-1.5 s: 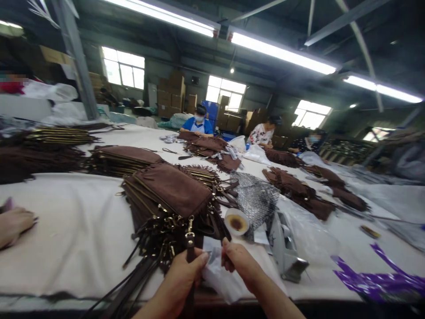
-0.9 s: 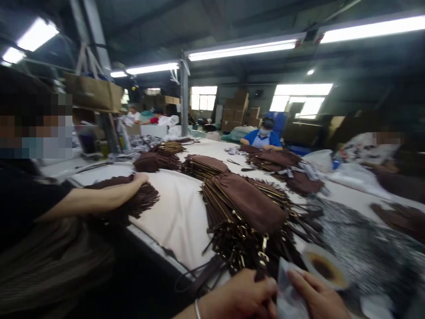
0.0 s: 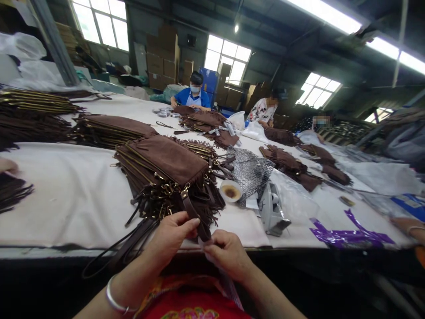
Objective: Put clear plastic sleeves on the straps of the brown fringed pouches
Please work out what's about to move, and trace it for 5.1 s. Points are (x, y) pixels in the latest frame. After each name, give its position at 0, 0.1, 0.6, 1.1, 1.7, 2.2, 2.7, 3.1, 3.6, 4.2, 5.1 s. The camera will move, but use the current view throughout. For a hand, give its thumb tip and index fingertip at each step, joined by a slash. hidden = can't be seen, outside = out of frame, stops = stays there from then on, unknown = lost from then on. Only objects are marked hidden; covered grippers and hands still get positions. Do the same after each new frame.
brown fringed pouch with wrist strap: (173, 160) (174, 160) (174, 159) (172, 160) (167, 159) (165, 160) (165, 161) (165, 160) (165, 157) (163, 154) (166, 158)
long clear plastic sleeve: (222, 275) (223, 275) (225, 275) (208, 267) (202, 252) (199, 231) (194, 224) (190, 224) (182, 226) (183, 216) (181, 218)
left hand: (201, 220)/(202, 223) (202, 220)/(202, 223) (202, 227)/(203, 229) (195, 209)/(198, 213) (190, 191)/(190, 196) (182, 193)/(185, 198) (177, 198)/(179, 191) (174, 193)/(179, 196) (175, 189)/(179, 191) (188, 242)/(190, 244) (186, 221)/(187, 228)
right hand: (207, 248)/(206, 253) (207, 246)/(207, 253) (205, 250)/(201, 241) (200, 241)/(200, 246) (197, 222)/(196, 231) (184, 193)/(182, 204) (183, 193)/(181, 191) (182, 185)/(183, 192) (179, 211)/(180, 220) (187, 182)/(188, 188) (189, 184)/(186, 193)

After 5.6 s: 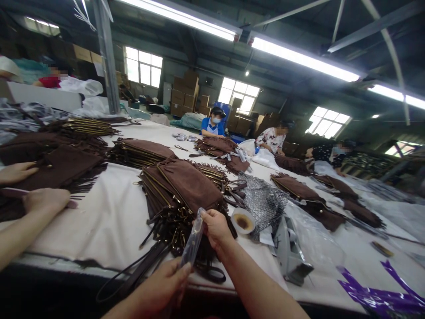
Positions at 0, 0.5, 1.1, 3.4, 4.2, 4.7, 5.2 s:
brown fringed pouch with wrist strap: (191, 184) (192, 185) (191, 188) hidden hidden (193, 194) (191, 194)
long clear plastic sleeve: (191, 248) (196, 238) (179, 270) hidden hidden (193, 243) (189, 245)
right hand: (200, 211)/(204, 217) (200, 216)/(204, 216) (197, 236)/(190, 234) (325, 252)/(321, 259) (307, 274)/(308, 281) (205, 262)/(202, 270) (192, 252)/(193, 260)

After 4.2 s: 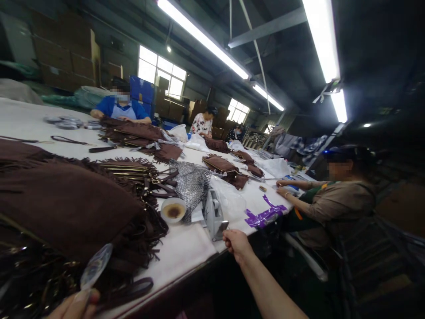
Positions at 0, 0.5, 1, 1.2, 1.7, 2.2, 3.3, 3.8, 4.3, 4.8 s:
brown fringed pouch with wrist strap: hidden (69, 216) (67, 217) (66, 217) (65, 216) (62, 220) (58, 225) (57, 225) (57, 225) (61, 226)
long clear plastic sleeve: hidden (77, 291) (71, 299) (61, 310) (62, 307) (77, 302) outside hidden hidden hidden
right hand: (225, 234)/(226, 239) (93, 313)/outside (76, 307)/(81, 316) (70, 309)/(76, 315) (72, 311)/outside (88, 314)/(91, 309) outside outside outside outside

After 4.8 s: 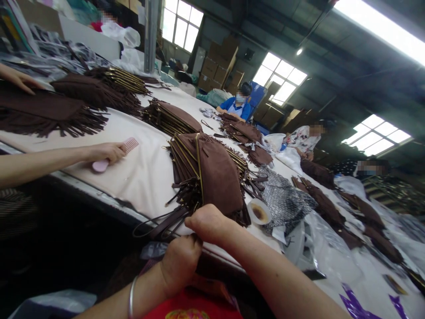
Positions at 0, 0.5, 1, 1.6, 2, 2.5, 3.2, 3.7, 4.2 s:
brown fringed pouch with wrist strap: (219, 175) (219, 176) (219, 179) (222, 186) (224, 187) (227, 184) (235, 198) (220, 160) (210, 168)
long clear plastic sleeve: hidden hidden (196, 241) (211, 243) (220, 240) (223, 243) (262, 264) (244, 231) (243, 200)
left hand: (195, 248)/(202, 247) (198, 239)/(197, 246) (202, 236)/(200, 247) (214, 242)/(212, 252) (223, 237)/(215, 252) (225, 249)/(225, 256) (217, 178)/(221, 176) (218, 154)/(214, 152) (229, 212)/(223, 210)
right hand: (195, 227)/(193, 230) (200, 232)/(193, 227) (206, 240)/(207, 242) (212, 286)/(211, 255) (228, 228)/(223, 240) (235, 230)/(226, 240) (263, 236)/(250, 212) (254, 204)/(253, 198) (236, 207)/(238, 204)

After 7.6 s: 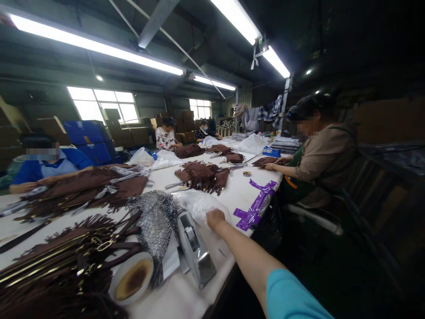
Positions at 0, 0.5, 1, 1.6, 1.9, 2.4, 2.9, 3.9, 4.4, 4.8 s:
brown fringed pouch with wrist strap: (33, 310) (33, 310) (33, 310) outside outside outside outside outside outside outside
small clear plastic sleeve: (211, 211) (213, 219) outside outside outside outside outside outside outside outside
right hand: (205, 217)/(208, 213) (213, 216)/(215, 220) outside outside outside outside outside outside outside outside

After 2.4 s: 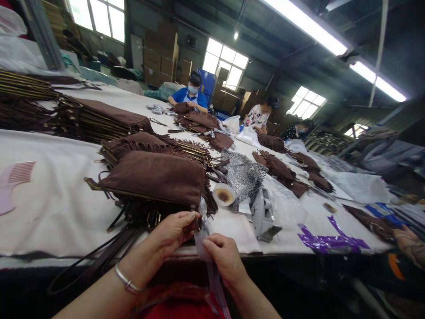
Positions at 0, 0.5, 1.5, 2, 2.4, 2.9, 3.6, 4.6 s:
brown fringed pouch with wrist strap: (155, 177) (154, 180) (157, 179) (157, 179) (151, 181) (154, 179) (159, 183) (159, 185)
small clear plastic sleeve: (203, 245) (194, 241) (185, 230) (186, 226) (188, 220) (190, 222) (187, 219) (180, 225)
left hand: (198, 215)/(198, 216) (193, 216)/(195, 220) (178, 216)/(181, 222) (184, 211)/(186, 221) (195, 209)/(190, 221) (195, 208)/(191, 220) (189, 217)/(189, 224) (181, 226)/(185, 231)
right hand: (204, 241)/(202, 249) (196, 230)/(193, 237) (190, 220)/(192, 228) (192, 215)/(193, 222) (191, 214)/(190, 220) (189, 233)/(189, 240) (194, 222)/(186, 221) (188, 227)/(177, 224)

